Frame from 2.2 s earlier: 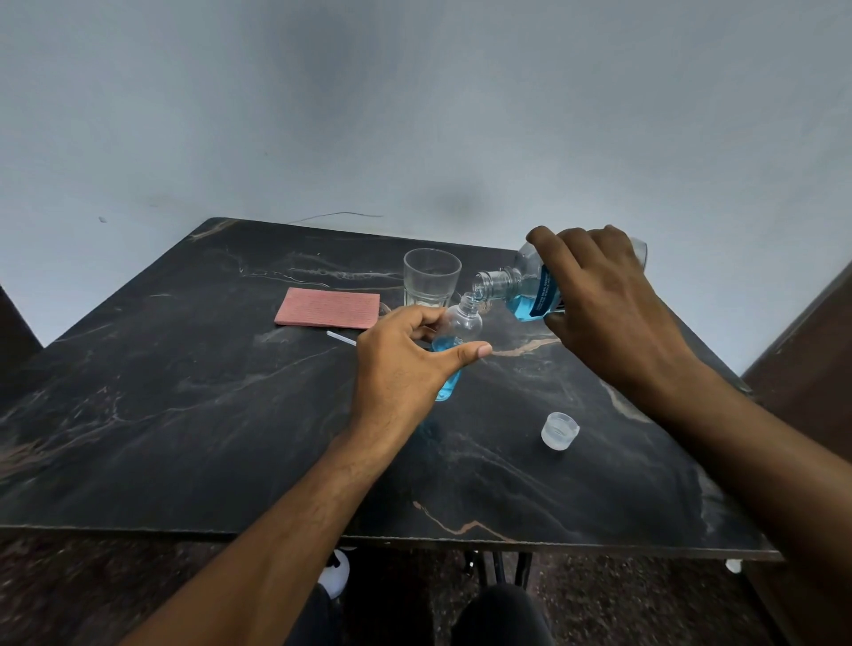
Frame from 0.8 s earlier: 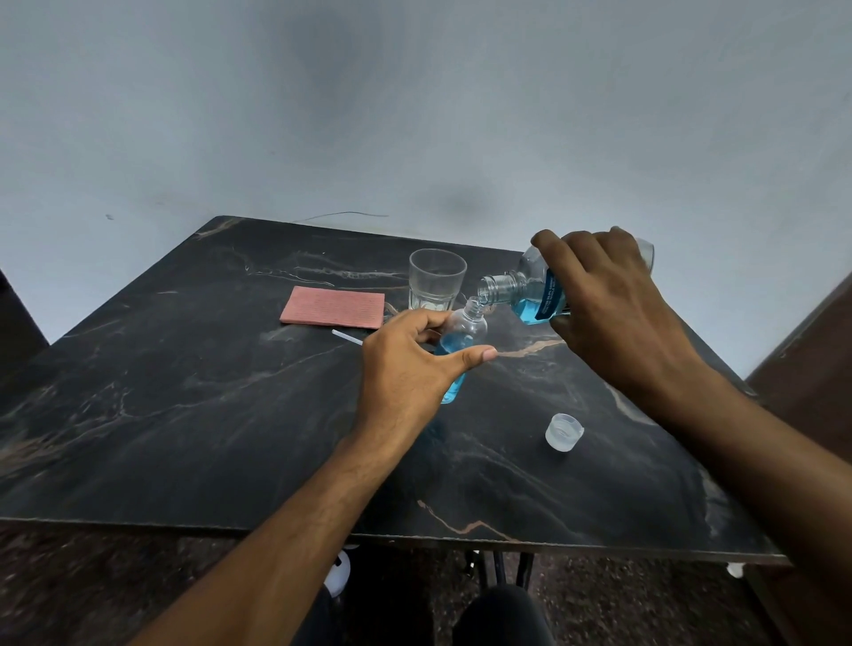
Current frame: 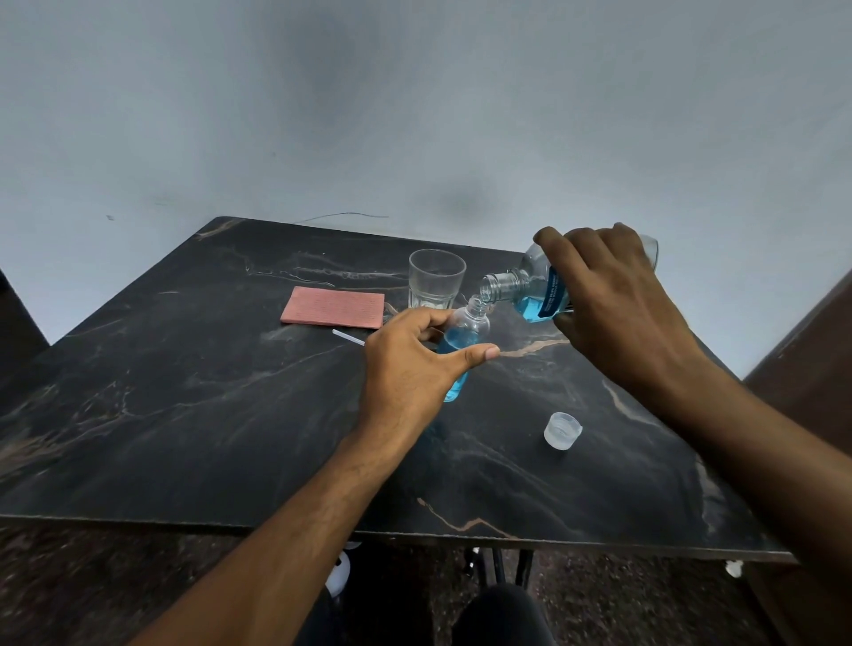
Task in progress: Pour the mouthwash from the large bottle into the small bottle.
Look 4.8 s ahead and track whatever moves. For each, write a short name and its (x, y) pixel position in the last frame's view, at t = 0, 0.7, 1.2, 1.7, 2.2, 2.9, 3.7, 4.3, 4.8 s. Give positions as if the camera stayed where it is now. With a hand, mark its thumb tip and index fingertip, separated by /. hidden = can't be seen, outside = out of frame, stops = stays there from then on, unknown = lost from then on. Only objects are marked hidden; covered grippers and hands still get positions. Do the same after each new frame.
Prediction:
large Listerine mouthwash bottle: (552, 281) (554, 280) (553, 281) (555, 280) (555, 279) (556, 279) (557, 278) (557, 282) (551, 299)
right hand: (572, 310)/(548, 239) (579, 305)/(551, 238) (575, 306)/(549, 238) (573, 309)/(549, 238) (573, 308)/(551, 237) (574, 308)/(550, 236) (576, 305)/(550, 235) (571, 313)/(554, 238) (549, 335)/(551, 256)

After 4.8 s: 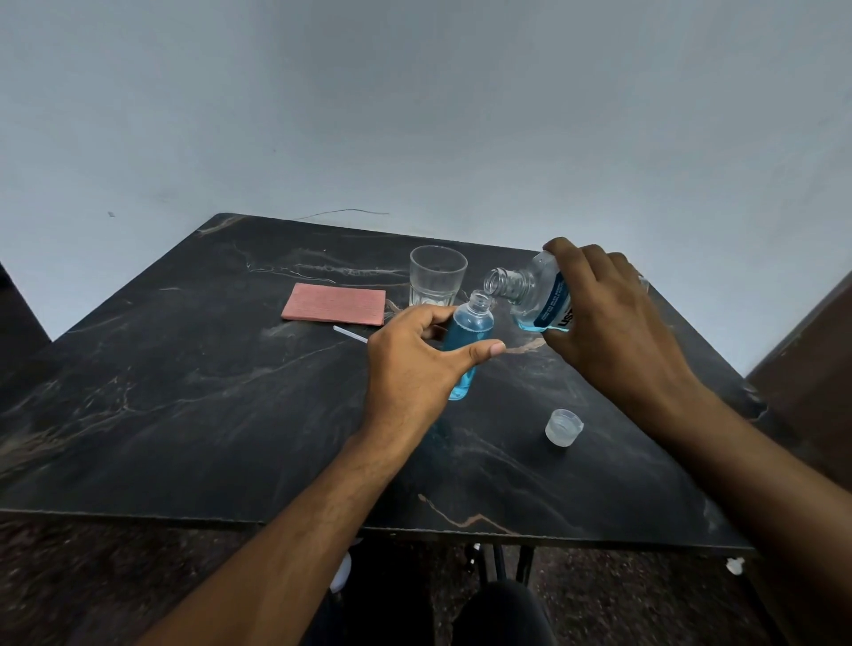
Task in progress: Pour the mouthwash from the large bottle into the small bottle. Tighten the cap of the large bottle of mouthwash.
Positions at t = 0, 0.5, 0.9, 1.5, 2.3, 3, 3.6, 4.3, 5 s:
large Listerine mouthwash bottle: (552, 296) (538, 313) (535, 333) stops
small clear bottle: (467, 344) (460, 342) (456, 342) (434, 353) (421, 359) (440, 373) stops
translucent mouthwash cap: (563, 428) (563, 428) (563, 428) (563, 428) (563, 428) (563, 428) (563, 428) (563, 428) (646, 306)
left hand: (501, 343)/(462, 308) (495, 338)/(459, 307) (492, 339)/(457, 312) (465, 345)/(434, 320) (452, 356)/(419, 326) (473, 377)/(439, 343) (475, 379)/(440, 342) (476, 383)/(426, 333) (580, 333)/(523, 265)
right hand: (550, 332)/(553, 252) (516, 348)/(542, 260) (498, 348)/(540, 279) (509, 345)/(573, 281) (549, 326)/(558, 301) (551, 385)/(539, 370) (549, 386)/(542, 372) (534, 436)/(577, 410) (612, 324)/(621, 306)

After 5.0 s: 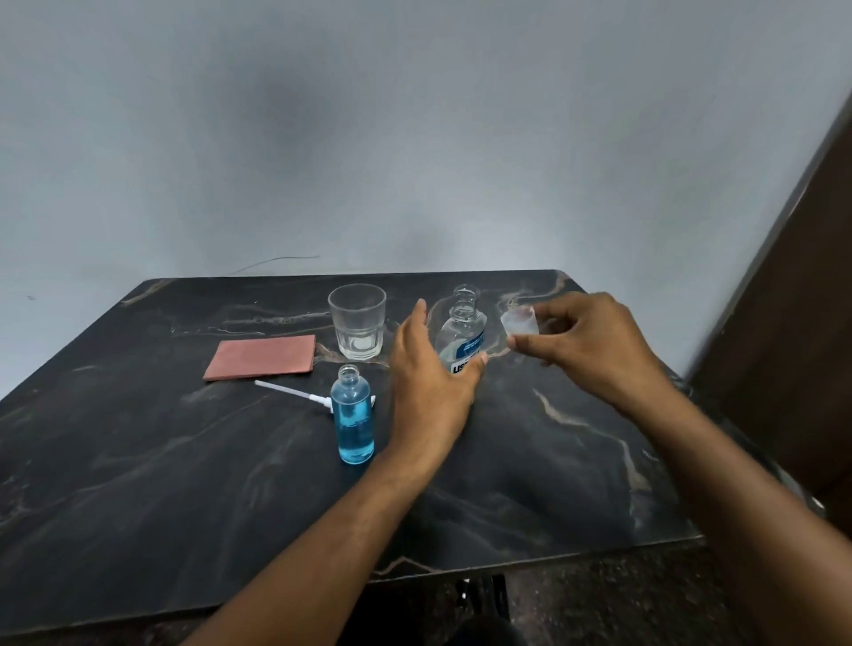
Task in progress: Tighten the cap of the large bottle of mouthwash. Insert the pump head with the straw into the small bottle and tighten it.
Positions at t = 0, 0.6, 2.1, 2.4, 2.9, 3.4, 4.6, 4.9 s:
large Listerine mouthwash bottle: (462, 349) (466, 353) (462, 353) (461, 349) (418, 360) stops
small clear bottle: (353, 417) (353, 417) (353, 417) (353, 417) (353, 417) (353, 417) (285, 408) (282, 407)
translucent mouthwash cap: (519, 322) (479, 287) (466, 293) (466, 289) (462, 299) stops
left hand: (485, 353)/(423, 295) (484, 335)/(448, 310) (484, 335)/(448, 313) (484, 338)/(447, 313) (480, 387)/(415, 322) (372, 422)/(305, 367) (317, 404)/(294, 379) (314, 403)/(292, 379)
right hand: (507, 341)/(517, 322) (477, 294)/(457, 259) (438, 309)/(459, 292) (432, 301)/(456, 276) (435, 275)/(455, 232) (384, 337)/(377, 324) (322, 416)/(343, 391) (325, 412)/(343, 395)

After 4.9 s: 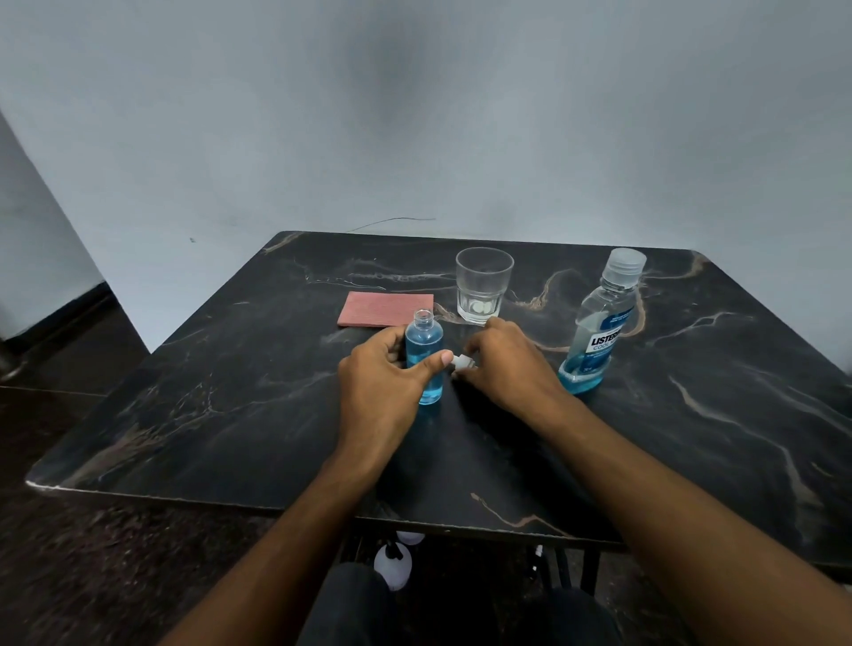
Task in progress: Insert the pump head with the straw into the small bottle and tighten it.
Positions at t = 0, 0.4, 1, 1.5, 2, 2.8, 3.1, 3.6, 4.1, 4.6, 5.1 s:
small clear bottle: (425, 356) (415, 351) (400, 349) (420, 350) (436, 346) (444, 349) (447, 349) (447, 346) (450, 350) stops
white pump head with straw: (462, 362) (471, 312) (494, 233) (452, 270) (444, 285) (446, 291) (449, 289) (450, 289) (454, 291) stops
left hand: (453, 357)/(434, 331) (442, 353)/(426, 329) (426, 345)/(404, 312) (447, 348)/(426, 321) (464, 341)/(447, 331) (470, 341)/(455, 324) (475, 340)/(454, 320) (474, 337)/(449, 310) (480, 340)/(453, 319) (479, 337)/(449, 311) (483, 340)/(455, 317)
right hand: (451, 368)/(466, 354) (474, 322)/(477, 306) (514, 235)/(506, 220) (482, 256)/(460, 247) (472, 290)/(441, 290) (435, 316)/(439, 302) (435, 308)/(444, 301) (442, 307)/(441, 295) (436, 314)/(448, 291) (455, 301)/(458, 286) (454, 302)/(456, 287)

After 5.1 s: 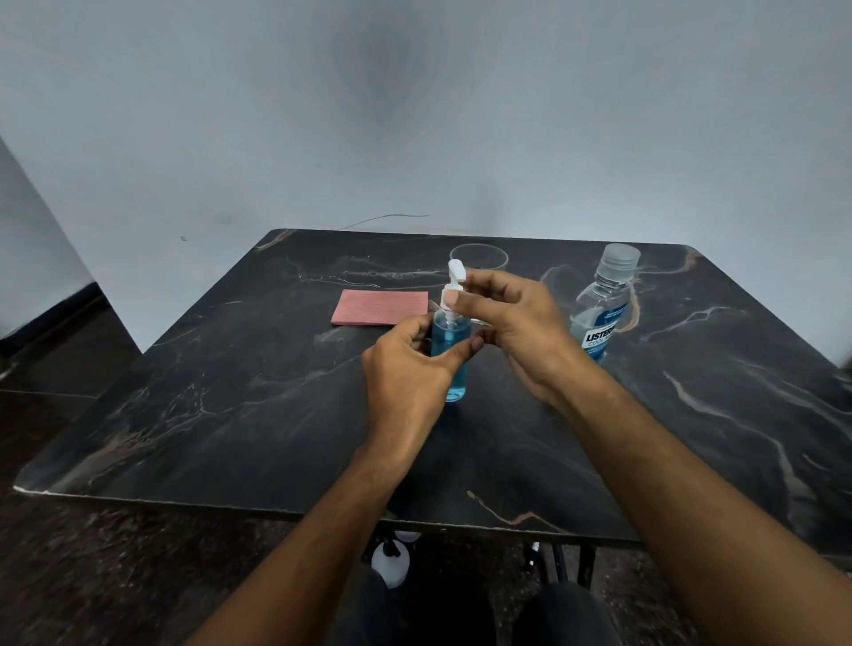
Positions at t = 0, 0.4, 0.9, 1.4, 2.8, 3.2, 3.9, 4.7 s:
large Listerine mouthwash bottle: (599, 321) (599, 321) (599, 321) (599, 321) (599, 321) (599, 321) (599, 321) (603, 295)
small clear bottle: (451, 348) (457, 350) (461, 349) (463, 351) stops
translucent mouthwash cap: (618, 262) (618, 262) (618, 262) (618, 262) (618, 262) (618, 262) (618, 262) (616, 225)
white pump head with straw: (454, 288) (459, 288) (462, 285) (463, 287) (471, 290) (473, 295) (475, 305) (474, 305)
left hand: (477, 337)/(450, 314) (484, 339)/(455, 316) (491, 336)/(463, 316) (488, 337)/(461, 325) (490, 341)/(471, 319) (486, 347)/(466, 320) (501, 353)/(462, 317) (489, 371)/(448, 317)
right hand: (448, 299)/(450, 284) (444, 306)/(456, 290) (444, 297)/(458, 290) (447, 298)/(454, 292) (448, 299)/(464, 306) (440, 298)/(479, 308) (502, 325)/(544, 301) (556, 266)/(612, 246)

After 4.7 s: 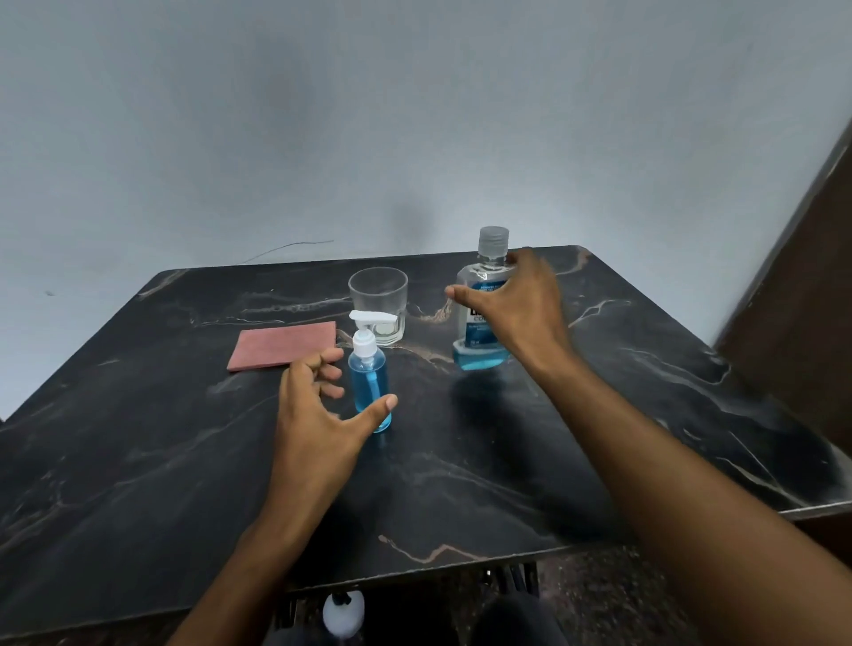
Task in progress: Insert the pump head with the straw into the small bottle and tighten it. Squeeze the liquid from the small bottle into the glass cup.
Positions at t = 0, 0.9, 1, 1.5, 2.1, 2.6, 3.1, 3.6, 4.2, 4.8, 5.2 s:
large Listerine mouthwash bottle: (482, 313) (449, 286) stops
small clear bottle: (370, 386) (370, 386) (370, 386) (370, 386) (384, 380) (435, 370) (419, 367) (422, 360) (417, 357) stops
translucent mouthwash cap: (493, 241) (462, 233) stops
white pump head with straw: (365, 336) (365, 336) (365, 336) (365, 336) (381, 324) (420, 306) (398, 307) (394, 309) (393, 319) (393, 316) (392, 312)
clear glass cup: (379, 304) (379, 304) (379, 304) (379, 304) (374, 294) (352, 319) (323, 367) (329, 374) stops
left hand: (392, 402)/(342, 352) (390, 409)/(334, 352) (363, 395)/(325, 347) (369, 332)/(340, 297) (411, 316)/(365, 289) (393, 334)/(348, 296) (366, 386)/(329, 331) (372, 394)/(339, 336) stops
right hand: (445, 286)/(498, 260) (424, 272)/(479, 241) (425, 279)/(486, 237) (374, 400)/(380, 344) (361, 387)/(380, 353) (396, 356)/(433, 336) (384, 366)/(416, 269) (402, 375)/(389, 275) (402, 376)/(380, 297) (406, 369)/(380, 291) (407, 364)/(376, 276)

